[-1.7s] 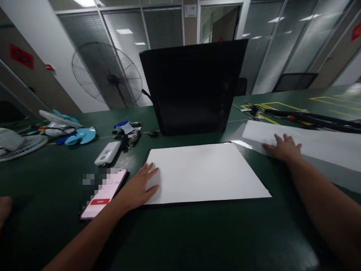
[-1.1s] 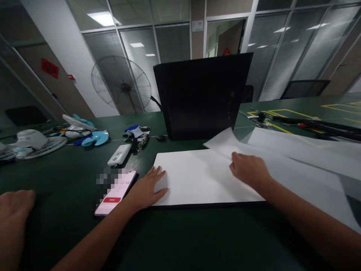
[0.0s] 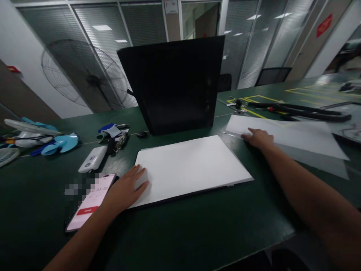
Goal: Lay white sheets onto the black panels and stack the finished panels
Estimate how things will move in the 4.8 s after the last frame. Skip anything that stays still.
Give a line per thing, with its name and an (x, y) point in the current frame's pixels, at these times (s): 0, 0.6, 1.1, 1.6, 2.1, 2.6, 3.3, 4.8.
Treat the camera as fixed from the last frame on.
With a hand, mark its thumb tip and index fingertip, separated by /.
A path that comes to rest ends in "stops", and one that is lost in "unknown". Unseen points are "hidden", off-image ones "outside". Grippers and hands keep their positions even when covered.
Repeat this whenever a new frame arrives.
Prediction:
translucent white sheet: (285, 135) (251, 149) (187, 166) (187, 167) (186, 167) (186, 167) hidden hidden
glossy translucent film sheet: (293, 153) (293, 153) (293, 153) (293, 153) (281, 145) (248, 161) (191, 167) (180, 168)
right hand: (242, 135)/(248, 129) (211, 151)/(211, 150) (196, 163)/(192, 152) (222, 145)/(222, 140) (232, 137)/(238, 133) (213, 143)/(216, 135) (212, 145)/(221, 139) (201, 203)/(183, 181)

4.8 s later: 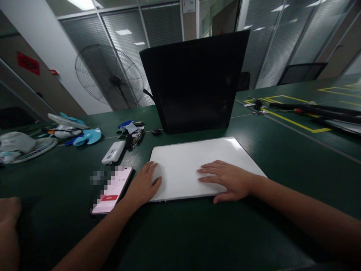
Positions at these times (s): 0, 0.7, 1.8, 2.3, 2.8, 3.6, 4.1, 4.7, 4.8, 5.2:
black rectangular panel: hidden hidden (261, 182) (314, 159) (318, 146) (308, 137) (292, 126) (308, 126) (314, 128) (282, 172)
glossy translucent film sheet: (202, 167) (205, 166) (259, 169) (318, 152) (320, 138) (310, 130) (292, 119) (303, 116) (309, 121) (333, 144)
smartphone with lit screen: (113, 190) (113, 190) (113, 190) (113, 190) (113, 190) (113, 190) (113, 190) (105, 182) stops
left hand: (160, 177)/(157, 165) (160, 174)/(157, 164) (207, 191)/(215, 184) (226, 157)/(236, 147) (201, 162)/(202, 155) (179, 158)/(180, 157) (155, 181)/(147, 169) (139, 176)/(136, 164) (139, 173)/(136, 163) (146, 162)/(146, 155)
right hand: (216, 205)/(198, 180) (213, 197)/(211, 194) (294, 217)/(267, 208) (334, 181)/(309, 170) (316, 154)/(301, 148) (300, 143)/(286, 141) (301, 133)/(292, 127) (324, 128)/(302, 130) (336, 128)/(308, 129) (297, 204)/(267, 187)

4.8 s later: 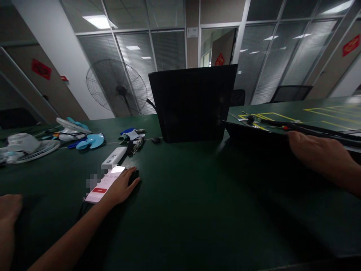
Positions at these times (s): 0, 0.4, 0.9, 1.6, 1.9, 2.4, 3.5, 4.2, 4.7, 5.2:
black rectangular panel: (288, 145) (260, 181) (204, 170) (200, 169) (200, 169) (200, 169) hidden hidden hidden hidden
translucent white sheet: hidden hidden hidden hidden hidden hidden (261, 148) (207, 164) (191, 166) (191, 166)
glossy translucent film sheet: (282, 139) (297, 158) (297, 158) (264, 144) (250, 131) (208, 164) (204, 169) (204, 169) hidden hidden
left hand: (139, 178)/(136, 169) (146, 168)/(147, 161) (167, 181)/(167, 169) (160, 174)/(157, 165) (159, 171)/(157, 166) (158, 169)/(156, 164) (156, 175)/(161, 167) (159, 170)/(159, 166) (159, 175)/(157, 164) (160, 173)/(159, 166)
right hand: (299, 146)/(284, 145) (270, 207)/(246, 192) (230, 153)/(227, 148) (261, 147)/(270, 148) (250, 135)/(259, 131) (195, 188)/(192, 176) (252, 152)/(253, 150) (206, 183)/(196, 177) (215, 164)/(211, 155) unknown

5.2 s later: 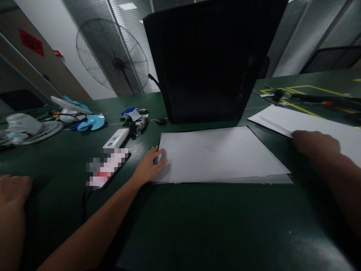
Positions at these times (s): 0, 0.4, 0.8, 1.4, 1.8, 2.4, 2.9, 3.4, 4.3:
opaque white sheet: hidden hidden hidden hidden hidden (341, 145) (257, 160) (219, 155) (221, 153)
translucent white sheet: hidden (287, 152) (224, 156) (214, 155) (216, 153) hidden hidden hidden hidden
left hand: (166, 159)/(164, 150) (165, 159)/(165, 150) (163, 154)/(164, 150) (163, 158)/(163, 150) (171, 168)/(163, 149) (171, 168)/(163, 150) (168, 164)/(164, 151) unknown

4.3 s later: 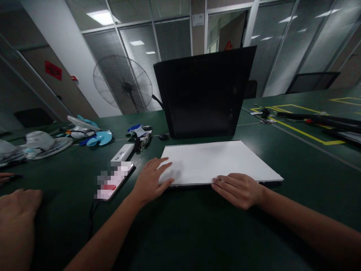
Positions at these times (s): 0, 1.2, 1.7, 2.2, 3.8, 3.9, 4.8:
black rectangular panel: hidden hidden hidden (349, 148) (281, 169) (268, 169) (202, 169)
opaque white sheet: (214, 163) hidden (360, 183) (350, 142) (302, 155) stops
left hand: (173, 179)/(173, 164) (163, 174)/(165, 163) (158, 163)/(159, 161) (159, 164)/(159, 161) (158, 163)/(159, 161) (155, 161)/(158, 160) (166, 171)/(160, 161)

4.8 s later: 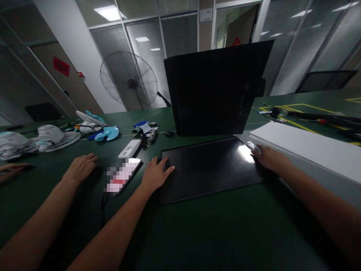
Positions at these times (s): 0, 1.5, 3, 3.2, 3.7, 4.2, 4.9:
opaque white sheet: (310, 148) (310, 148) (310, 148) (339, 155) (230, 167) (218, 170) (218, 170)
translucent white sheet: hidden hidden hidden hidden (309, 149) (309, 149) (309, 171)
glossy translucent film sheet: (307, 172) (262, 170) (218, 173) (218, 173) hidden hidden hidden
left hand: (173, 168)/(167, 158) (166, 161)/(166, 156) (168, 168)/(168, 158) (169, 168)/(168, 158) (168, 162)/(168, 158) (170, 166)/(169, 157) (171, 167)/(171, 159)

